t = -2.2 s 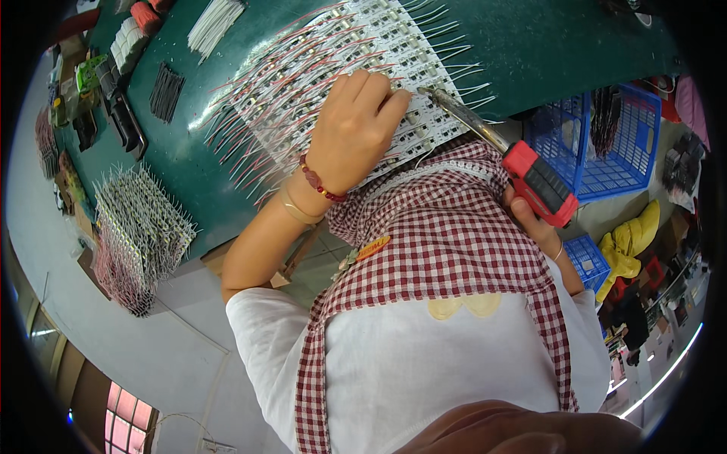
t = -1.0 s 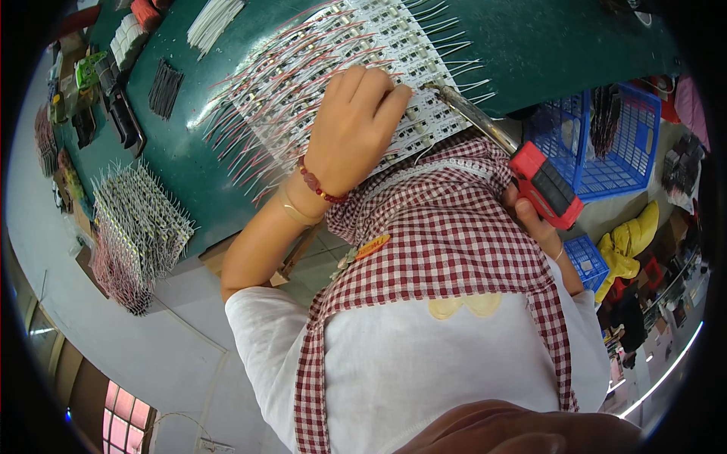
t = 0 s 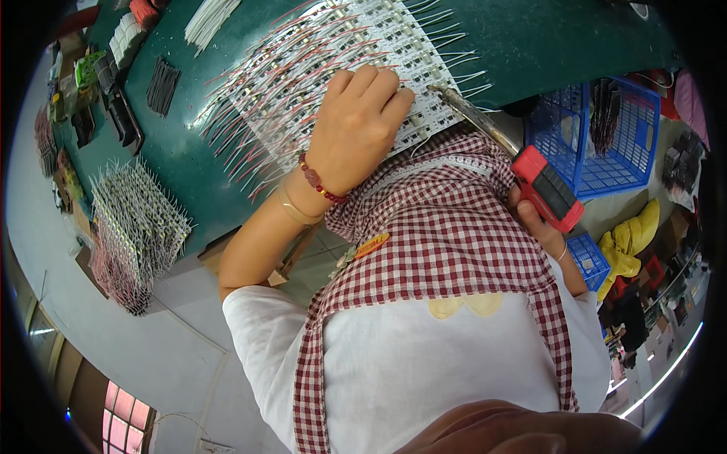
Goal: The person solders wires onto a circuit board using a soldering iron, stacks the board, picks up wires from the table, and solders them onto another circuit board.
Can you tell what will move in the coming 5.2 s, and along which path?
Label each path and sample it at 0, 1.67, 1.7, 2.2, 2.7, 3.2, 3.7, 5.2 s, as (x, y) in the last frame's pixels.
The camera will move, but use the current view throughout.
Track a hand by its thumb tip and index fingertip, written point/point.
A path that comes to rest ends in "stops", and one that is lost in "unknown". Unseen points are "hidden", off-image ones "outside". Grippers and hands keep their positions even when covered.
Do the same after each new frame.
red soldering gun: (535, 175) (536, 190) (535, 190) (530, 191) (536, 191) (560, 122) (532, 80) (594, 76)
left hand: (395, 111)/(407, 97) (406, 134)/(421, 118) (407, 136)/(421, 119) (410, 133)/(428, 122) (412, 133)/(428, 122) (400, 133)/(421, 121) (316, 75)/(313, 49) (221, 13)/(235, 8)
right hand: (513, 205)/(515, 197) (517, 215)/(520, 206) (517, 216)/(521, 207) (514, 219)/(520, 208) (515, 222)/(519, 210) (549, 164)/(526, 124) (528, 118)/(503, 90) (589, 111)/(560, 76)

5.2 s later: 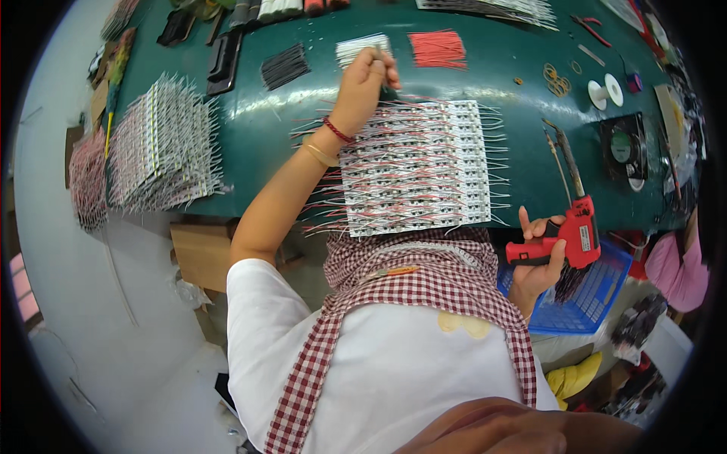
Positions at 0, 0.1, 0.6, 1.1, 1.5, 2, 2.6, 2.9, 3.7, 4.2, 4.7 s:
red soldering gun: (577, 221) (578, 222) (580, 211) (577, 212) (576, 206) (577, 213) (579, 213) (578, 211) (582, 211) (557, 168) (537, 178)
small bunch of white wires: (381, 59) (369, 54) (252, 92) (264, 108) (311, 63) (385, 75) (399, 82) (397, 78) (415, 74) (494, 182) (492, 199)
left hand: (378, 58)/(387, 63) (366, 60)/(376, 65) (257, 104)/(253, 103) (268, 114)/(265, 113) (315, 58)/(328, 56) (393, 64)/(398, 47) (406, 73)/(419, 65) (401, 76)/(415, 68) (412, 77)/(420, 75) (485, 182)/(488, 181) (487, 201)/(487, 199)
right hand: (566, 242)/(555, 218) (566, 241)/(555, 216) (571, 231)/(558, 207) (568, 233)/(555, 209) (566, 231)/(552, 206) (567, 235)/(554, 212) (566, 235)/(554, 210) (564, 233)/(551, 208) (568, 232)/(557, 205) (528, 190)/(529, 174) (503, 204)/(516, 184)

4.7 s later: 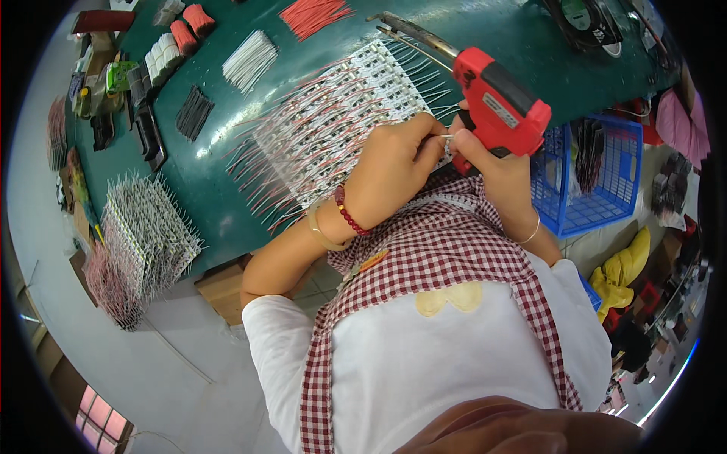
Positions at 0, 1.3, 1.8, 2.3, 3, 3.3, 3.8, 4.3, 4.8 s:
red soldering gun: (486, 89) hidden (490, 99) (483, 106) (520, 106) (510, 111) (502, 122) (502, 123) (512, 120)
left hand: (438, 141)/(438, 138) (347, 72)/(354, 63) (351, 83)/(368, 66) (358, 82)/(370, 65) (311, 88)/(320, 72) (364, 87)/(374, 73) (365, 91)/(381, 76) (367, 90)/(382, 78) (370, 90)/(378, 83)

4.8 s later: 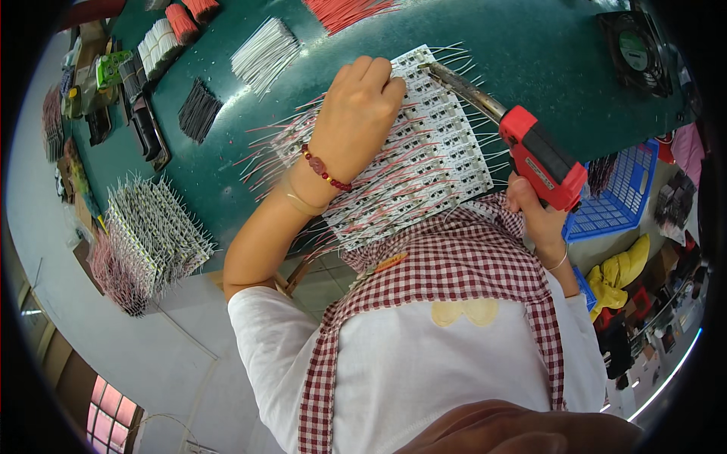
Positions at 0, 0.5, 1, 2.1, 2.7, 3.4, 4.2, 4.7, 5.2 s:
red soldering gun: (529, 141) (529, 143) (515, 150) (529, 155) (513, 164) (517, 164) (514, 178) (514, 179) (518, 187)
left hand: (386, 99)/(396, 91) (378, 91)/(387, 83) (387, 106)/(398, 98) (379, 105)/(390, 93) (391, 118)/(402, 110) (391, 119)/(400, 109) (397, 134)/(409, 121) (395, 131)/(404, 118) (397, 143)/(407, 132)
right hand: (507, 182)/(512, 158) (508, 183)/(510, 173) (497, 189)/(501, 164) (510, 189)/(512, 160) (496, 202)/(496, 185) (497, 204)/(497, 189) (494, 212)/(497, 202) (495, 211)/(495, 200) (498, 218)/(499, 206)

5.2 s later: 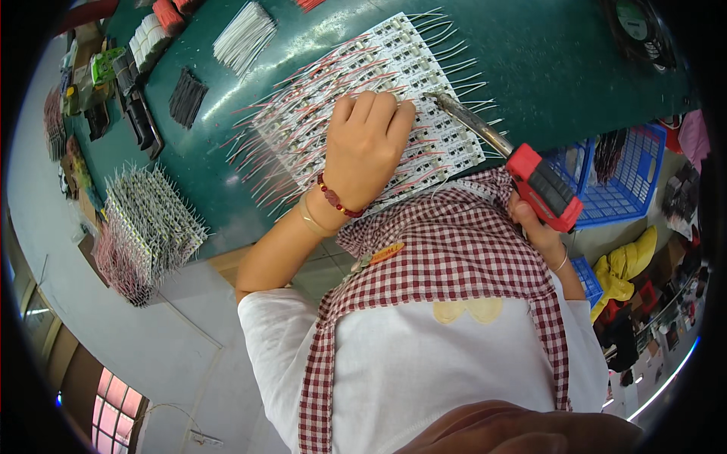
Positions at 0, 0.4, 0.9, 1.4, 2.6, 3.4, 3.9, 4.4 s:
red soldering gun: (530, 173) (520, 174) (524, 175) (525, 184) (530, 184) (527, 193) (520, 194) (520, 196)
left hand: (397, 121)/(408, 109) (401, 122)/(411, 106) (399, 119)/(410, 105) (404, 131)/(416, 120) (402, 133)/(415, 120) (407, 142)/(419, 129) stops
right hand: (509, 205)/(509, 192) (503, 205)/(505, 190) (504, 208)/(505, 193) (506, 215)/(509, 202) (507, 214)/(510, 203) (507, 221)/(510, 211) stops

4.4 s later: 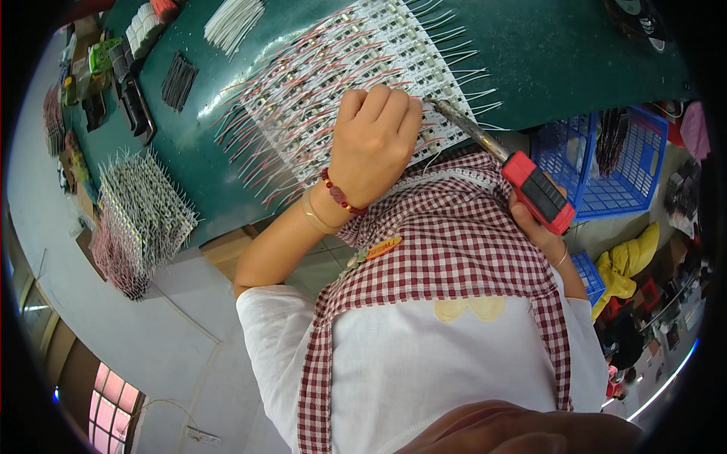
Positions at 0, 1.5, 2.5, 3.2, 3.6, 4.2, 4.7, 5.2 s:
red soldering gun: (525, 179) (533, 192) (530, 201) (535, 202) (539, 204) (534, 209) stops
left hand: (407, 116)/(417, 104) (413, 125)/(425, 118) (417, 137)/(430, 132) (418, 136)/(429, 131) (417, 139)/(424, 130) (420, 151)/(436, 141) (414, 145)/(428, 136) (418, 152)/(426, 139)
right hand: (507, 208)/(513, 191) (512, 218)/(518, 205) (513, 225)/(518, 213) (514, 226)/(518, 210) (518, 227)/(521, 219) (515, 231)/(520, 221) (508, 229)/(514, 216) (510, 232)/(516, 216)

